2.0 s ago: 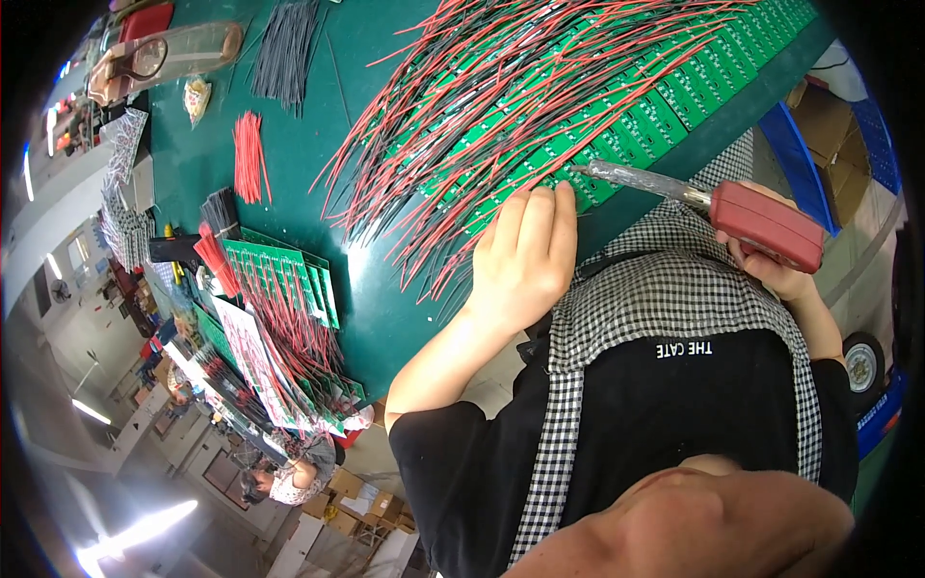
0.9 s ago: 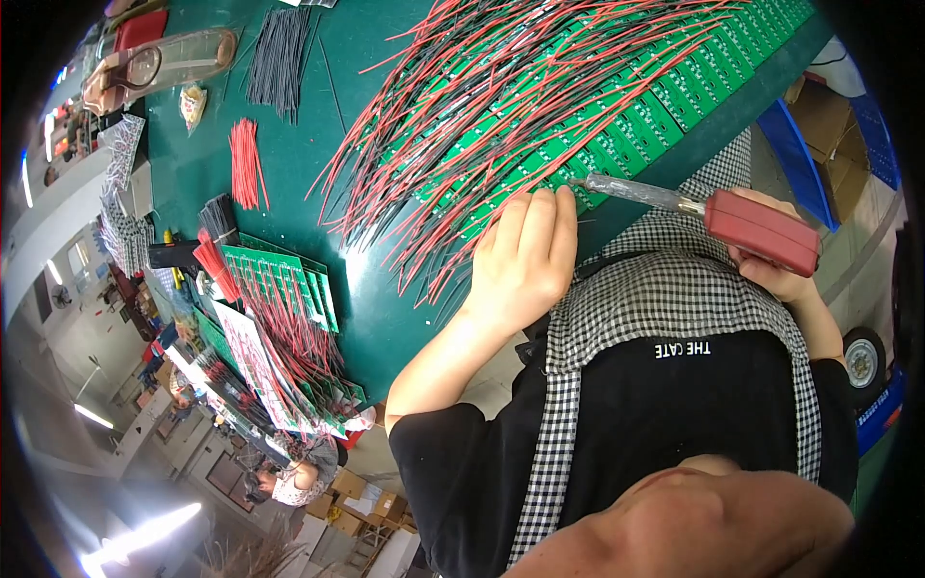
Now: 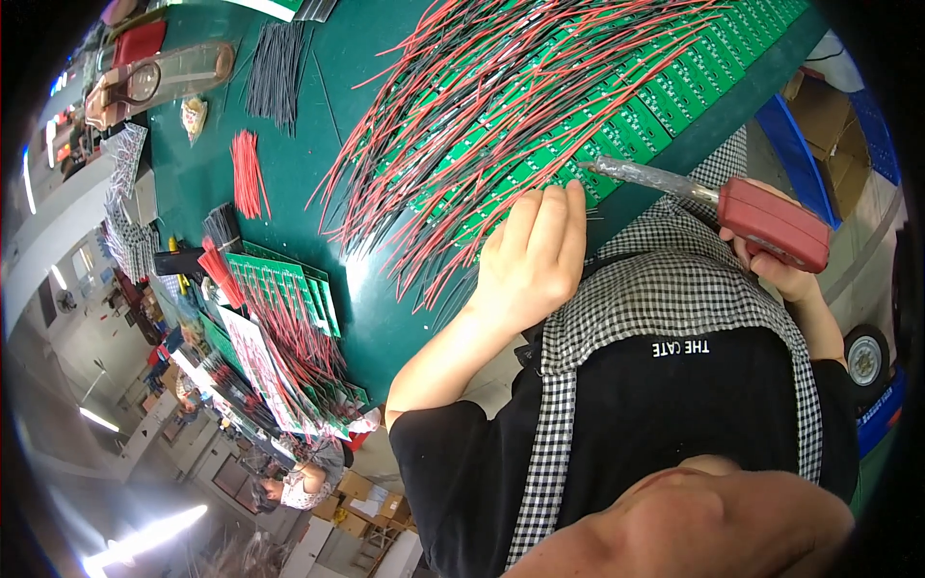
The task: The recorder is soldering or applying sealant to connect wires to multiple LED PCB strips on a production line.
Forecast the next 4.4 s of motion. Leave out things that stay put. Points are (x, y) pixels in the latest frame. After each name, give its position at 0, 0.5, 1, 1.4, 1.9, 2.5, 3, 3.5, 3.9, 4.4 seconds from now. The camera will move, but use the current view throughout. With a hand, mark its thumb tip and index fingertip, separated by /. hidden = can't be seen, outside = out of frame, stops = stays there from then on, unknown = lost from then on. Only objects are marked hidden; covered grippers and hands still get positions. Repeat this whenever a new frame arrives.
left hand: (561, 220)/(568, 184) (557, 216)/(565, 181) (561, 222)/(565, 186) (557, 222)/(568, 185) (554, 217)/(568, 182) (577, 201)/(583, 169) (576, 202)/(582, 170) (585, 187)/(602, 156) (592, 184)/(603, 154) (586, 188)/(597, 155)
right hand: (753, 267)/(733, 171) (746, 272)/(728, 181) (757, 266)/(739, 166) (743, 279)/(736, 189) (763, 264)/(747, 163) (749, 260)/(743, 175) (772, 264)/(750, 166) (770, 259)/(753, 165) (766, 265)/(754, 173) (765, 264)/(754, 179)

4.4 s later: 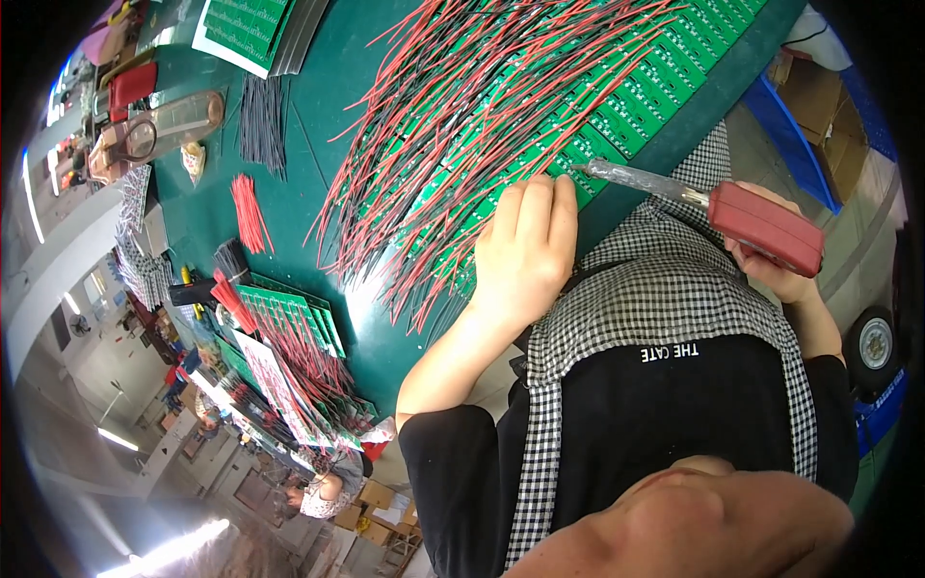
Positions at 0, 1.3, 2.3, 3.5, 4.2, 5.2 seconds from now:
red soldering gun: (734, 212) (770, 183) (777, 186) (749, 208) (750, 203) (775, 185)
few short black wires: hidden hidden (510, 199) (562, 169) (566, 170) (463, 260)
left hand: (554, 211)/(561, 178) (492, 145)/(494, 127) (517, 202)/(514, 190) (576, 170)/(567, 163) (575, 164)/(567, 159) (476, 255)/(469, 249)
right hand: (743, 269)/(729, 181) (779, 248)/(756, 168) (784, 251)/(767, 175) (756, 263)/(738, 179) (756, 262)/(740, 190) (775, 246)/(759, 176)

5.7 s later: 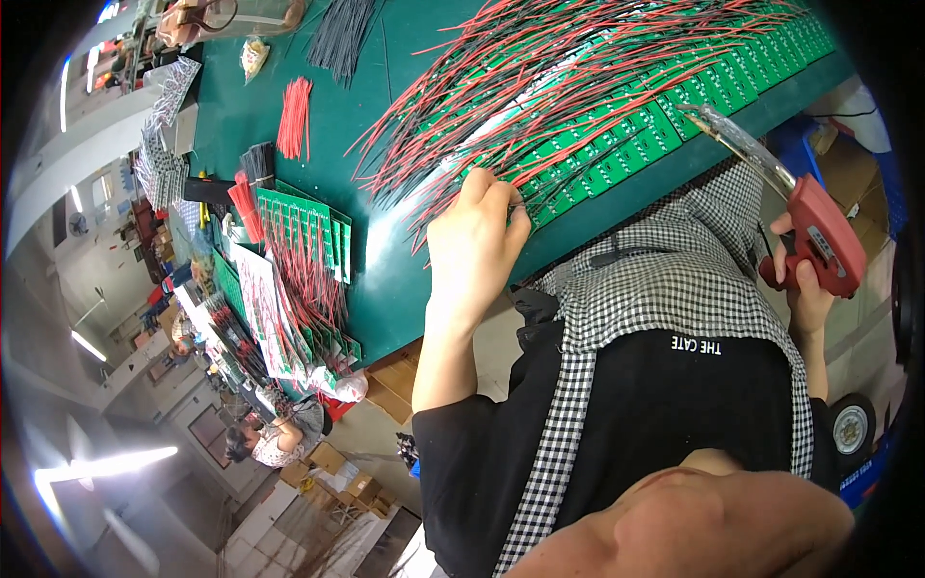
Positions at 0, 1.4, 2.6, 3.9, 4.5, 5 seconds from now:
red soldering gun: (811, 210) (802, 228) (777, 232) (796, 228) stops
left hand: (515, 207)/(509, 203) (640, 152)/(654, 127) (630, 159)/(652, 136) (668, 128)/(667, 123) stops
right hand: (805, 264)/(801, 200) (797, 279)/(787, 220) (772, 281)/(790, 203) (789, 274)/(801, 199) (805, 276)/(791, 202) (796, 276)/(798, 201)

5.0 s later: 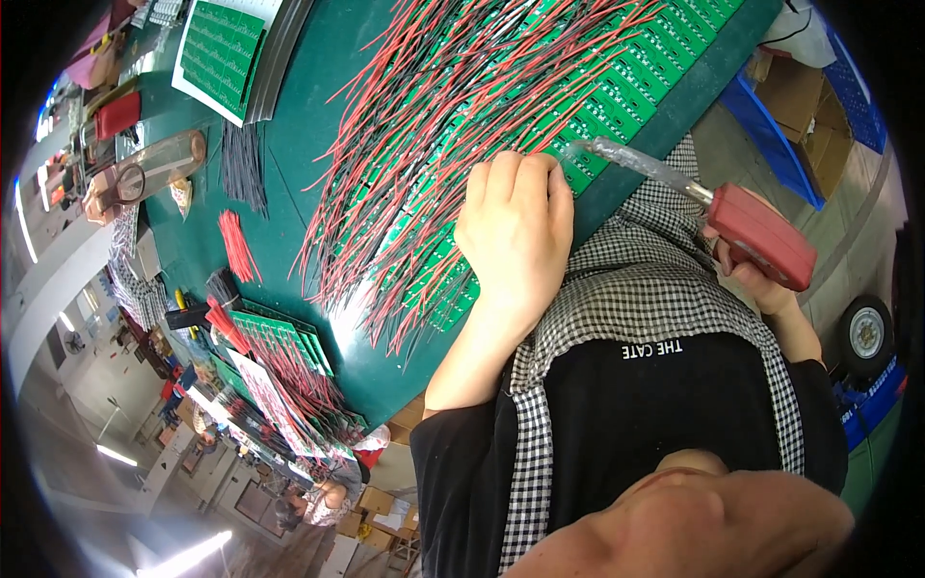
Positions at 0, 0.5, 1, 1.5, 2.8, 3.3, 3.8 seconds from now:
red soldering gun: (731, 218) (764, 186) (773, 176) (779, 176) (793, 176) (788, 170) (804, 119)
single black wire: (285, 188) (285, 188) (284, 159) hidden hidden hidden hidden
bundle of short black wires: hidden hidden hidden hidden (250, 164) (247, 183) (371, 166)
left hand: (550, 172)/(548, 173) (558, 184)/(553, 183) (294, 183)/(289, 188) (263, 151)/(259, 152) (253, 163)/(243, 153) (249, 175)/(236, 174) (364, 153)/(347, 120)
right hand: (731, 276)/(725, 188) (760, 247)/(745, 185) (769, 233)/(763, 171) (772, 233)/(760, 173) (783, 231)/(776, 169) (780, 225)/(774, 166) (757, 220)/(754, 125)

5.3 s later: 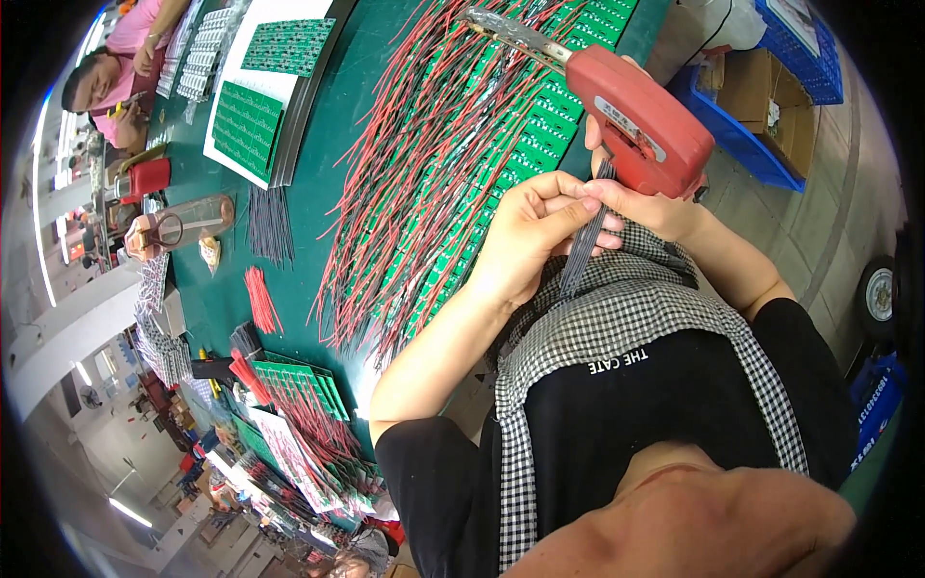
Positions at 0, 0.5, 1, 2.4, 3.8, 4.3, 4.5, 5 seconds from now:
red soldering gun: (607, 95) (627, 95) (634, 151) (686, 210) (690, 218) (693, 202) stops
bundle of short black wires: (587, 231) (589, 238) (577, 248) hidden hidden hidden hidden hidden
left hand: (590, 195)/(597, 196) (604, 218)/(610, 214) (600, 218)/(610, 216) (519, 221)/(526, 190) (523, 219)/(521, 191) (519, 209)/(522, 186) (525, 208)/(530, 180) (527, 205)/(535, 176)
right hand: (593, 188)/(589, 119) (617, 181)/(620, 76) (665, 203)/(640, 128) (695, 259)/(674, 185) (700, 266)/(678, 194) (702, 248)/(679, 179) (701, 247)/(677, 177) (698, 250)/(682, 169)

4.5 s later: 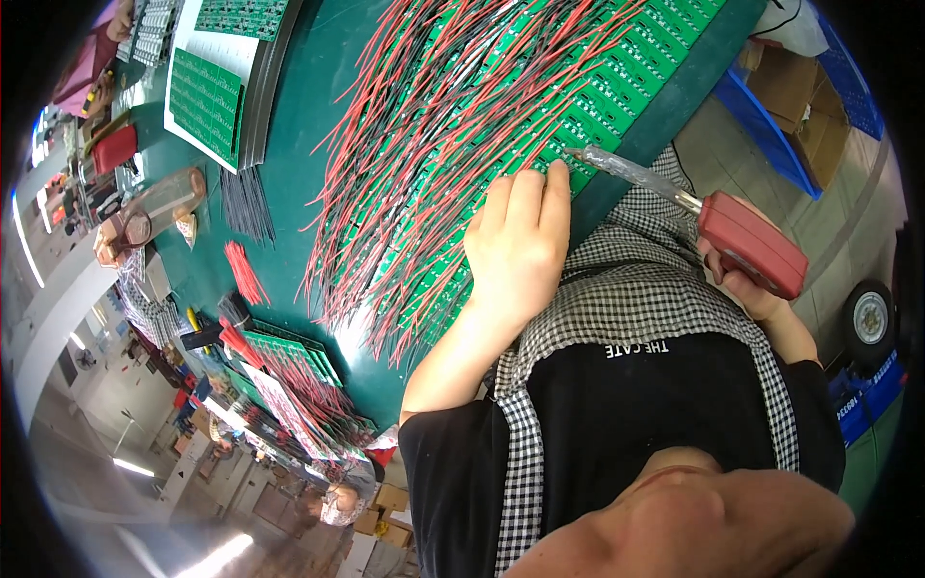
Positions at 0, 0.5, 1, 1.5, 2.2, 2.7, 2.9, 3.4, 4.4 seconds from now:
red soldering gun: (724, 227) (721, 230) (726, 227) (731, 219) (746, 212) stops
left hand: (544, 198)/(555, 169) (547, 195)/(562, 166) (542, 199)/(555, 169) (558, 186)/(568, 155) (555, 180)/(568, 154) (559, 170)/(575, 140) stops
right hand: (722, 281)/(714, 192) (718, 278)/(723, 188) (725, 282)/(719, 190) (730, 277)/(722, 186) (739, 271)/(736, 181) (741, 270)/(727, 179) (740, 268)/(729, 180) (743, 269)/(731, 185) (745, 264)/(738, 177)

